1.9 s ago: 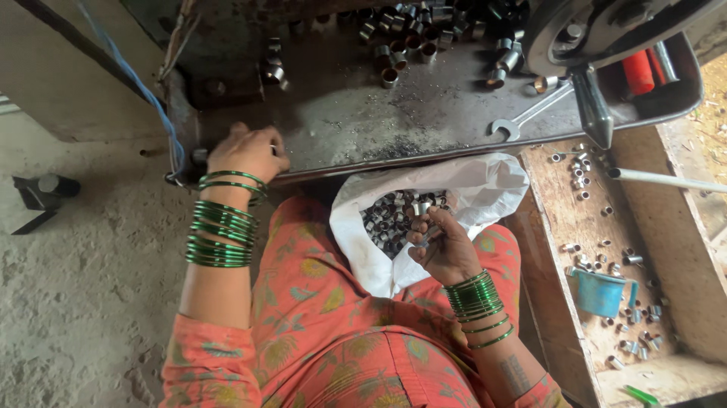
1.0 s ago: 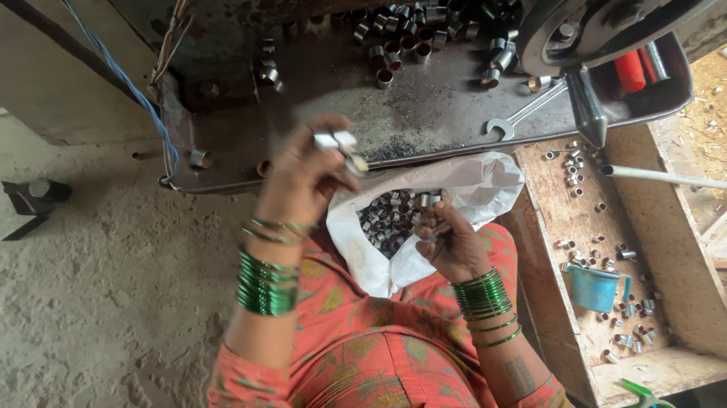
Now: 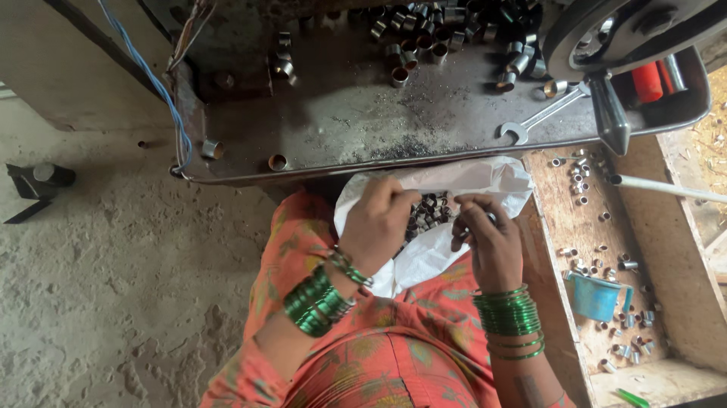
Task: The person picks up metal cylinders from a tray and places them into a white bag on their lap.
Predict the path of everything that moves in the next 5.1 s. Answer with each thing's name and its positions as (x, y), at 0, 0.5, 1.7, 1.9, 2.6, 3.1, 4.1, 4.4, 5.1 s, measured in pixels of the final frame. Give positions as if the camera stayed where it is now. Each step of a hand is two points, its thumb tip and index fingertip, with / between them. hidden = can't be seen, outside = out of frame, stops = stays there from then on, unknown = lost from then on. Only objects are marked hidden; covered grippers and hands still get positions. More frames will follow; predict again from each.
shiny metal cylinder: (212, 150) hidden (440, 202) hidden hidden hidden hidden hidden hidden
copper-lined metal cylinder: (277, 163) (277, 163) (460, 219) hidden hidden hidden hidden hidden hidden
handful of metal cylinders: hidden hidden hidden hidden (397, 77) (386, 120) (432, 210) (440, 219) (445, 250)
left hand: (406, 206)/(414, 197) (284, 143)/(260, 120) (445, 145)/(445, 133) (415, 63)/(387, 32) (407, 98)/(399, 70) (376, 87)/(396, 81) (413, 172)/(447, 182) (419, 182)/(458, 191) (454, 221)/(468, 226)
right hand: (468, 206)/(459, 201) (489, 197)/(479, 192) (488, 192)/(448, 175) (477, 205)/(459, 190) (524, 219)/(492, 214) (445, 166)/(455, 129) (554, 208)/(543, 172) (653, 208)/(656, 185) (473, 251)/(475, 217)

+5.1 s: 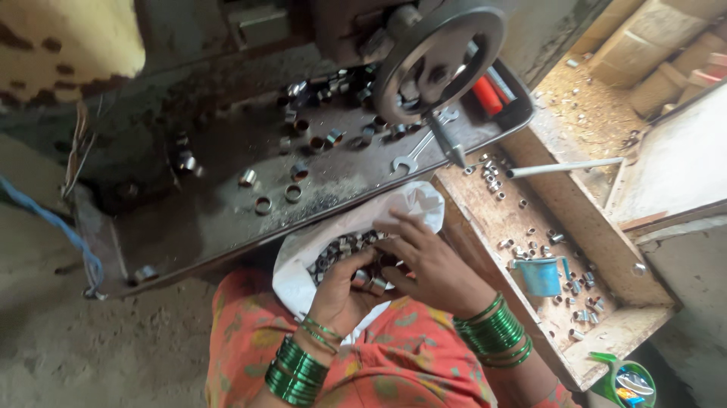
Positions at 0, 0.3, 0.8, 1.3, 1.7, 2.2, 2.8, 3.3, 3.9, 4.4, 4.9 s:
handful of metal cylinders: (369, 280) (374, 279) (266, 267) (78, 236) hidden hidden hidden hidden hidden hidden hidden
heap of metal cylinders: (335, 104) (335, 104) (335, 104) (335, 104) (335, 104) (319, 142) stops
left hand: (368, 251)/(382, 252) (372, 249)/(385, 251) (250, 243)/(269, 230) (87, 244)/(70, 235) (198, 223)/(174, 218) (214, 222)/(171, 202) (338, 180)/(313, 154) (333, 178)/(314, 159) (332, 177)/(311, 154) (333, 172)/(314, 157) (334, 171)/(315, 164)
right hand: (387, 273)/(377, 242) (391, 266)/(387, 237) outside unknown

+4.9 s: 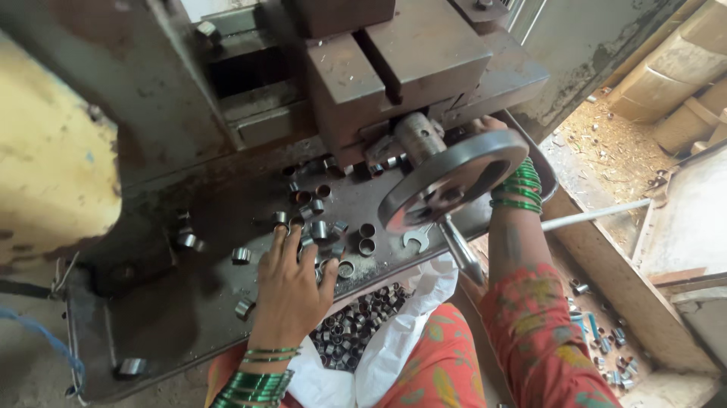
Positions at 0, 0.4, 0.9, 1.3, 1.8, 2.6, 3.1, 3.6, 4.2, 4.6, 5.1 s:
heap of metal cylinders: (318, 210) (318, 210) (318, 210) (318, 210) (305, 235) (321, 261) (321, 261) (329, 258) (325, 250) (322, 246) (312, 240)
left hand: (332, 262)/(313, 248) (321, 267)/(301, 251) (244, 271)/(201, 249) (239, 307)/(208, 287) (262, 282)/(231, 262) (225, 168)/(218, 174) (227, 167)/(221, 172) (201, 189)/(195, 194) (208, 178)/(199, 183) (228, 169)/(219, 171) (222, 159)/(212, 163)
right hand: (470, 130)/(473, 114) (429, 162)/(436, 140) (369, 192)/(383, 157) (375, 228)/(370, 202) (371, 219)/(359, 198) (353, 158)/(364, 151) (381, 157)/(389, 160) (388, 139)/(395, 139) (385, 138)/(391, 137) (374, 138)/(381, 136) (349, 124)/(355, 121)

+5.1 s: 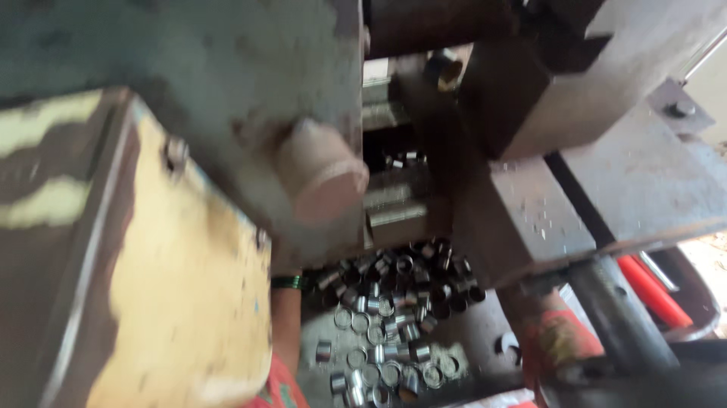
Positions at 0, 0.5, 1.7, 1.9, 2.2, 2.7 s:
heap of metal cylinders: (392, 312) (415, 325) (393, 341) (387, 346) (391, 334) (387, 366)
left hand: (316, 204)/(304, 204) (313, 178)/(301, 179) (332, 256)/(324, 249) (337, 258)/(330, 250) (352, 264)/(348, 254) (342, 299)/(346, 276)
right hand: (453, 192)/(458, 188) (443, 194)/(448, 188) (409, 208)/(409, 194) (407, 208)/(405, 194) (409, 224)/(404, 209) (397, 284)/(404, 260)

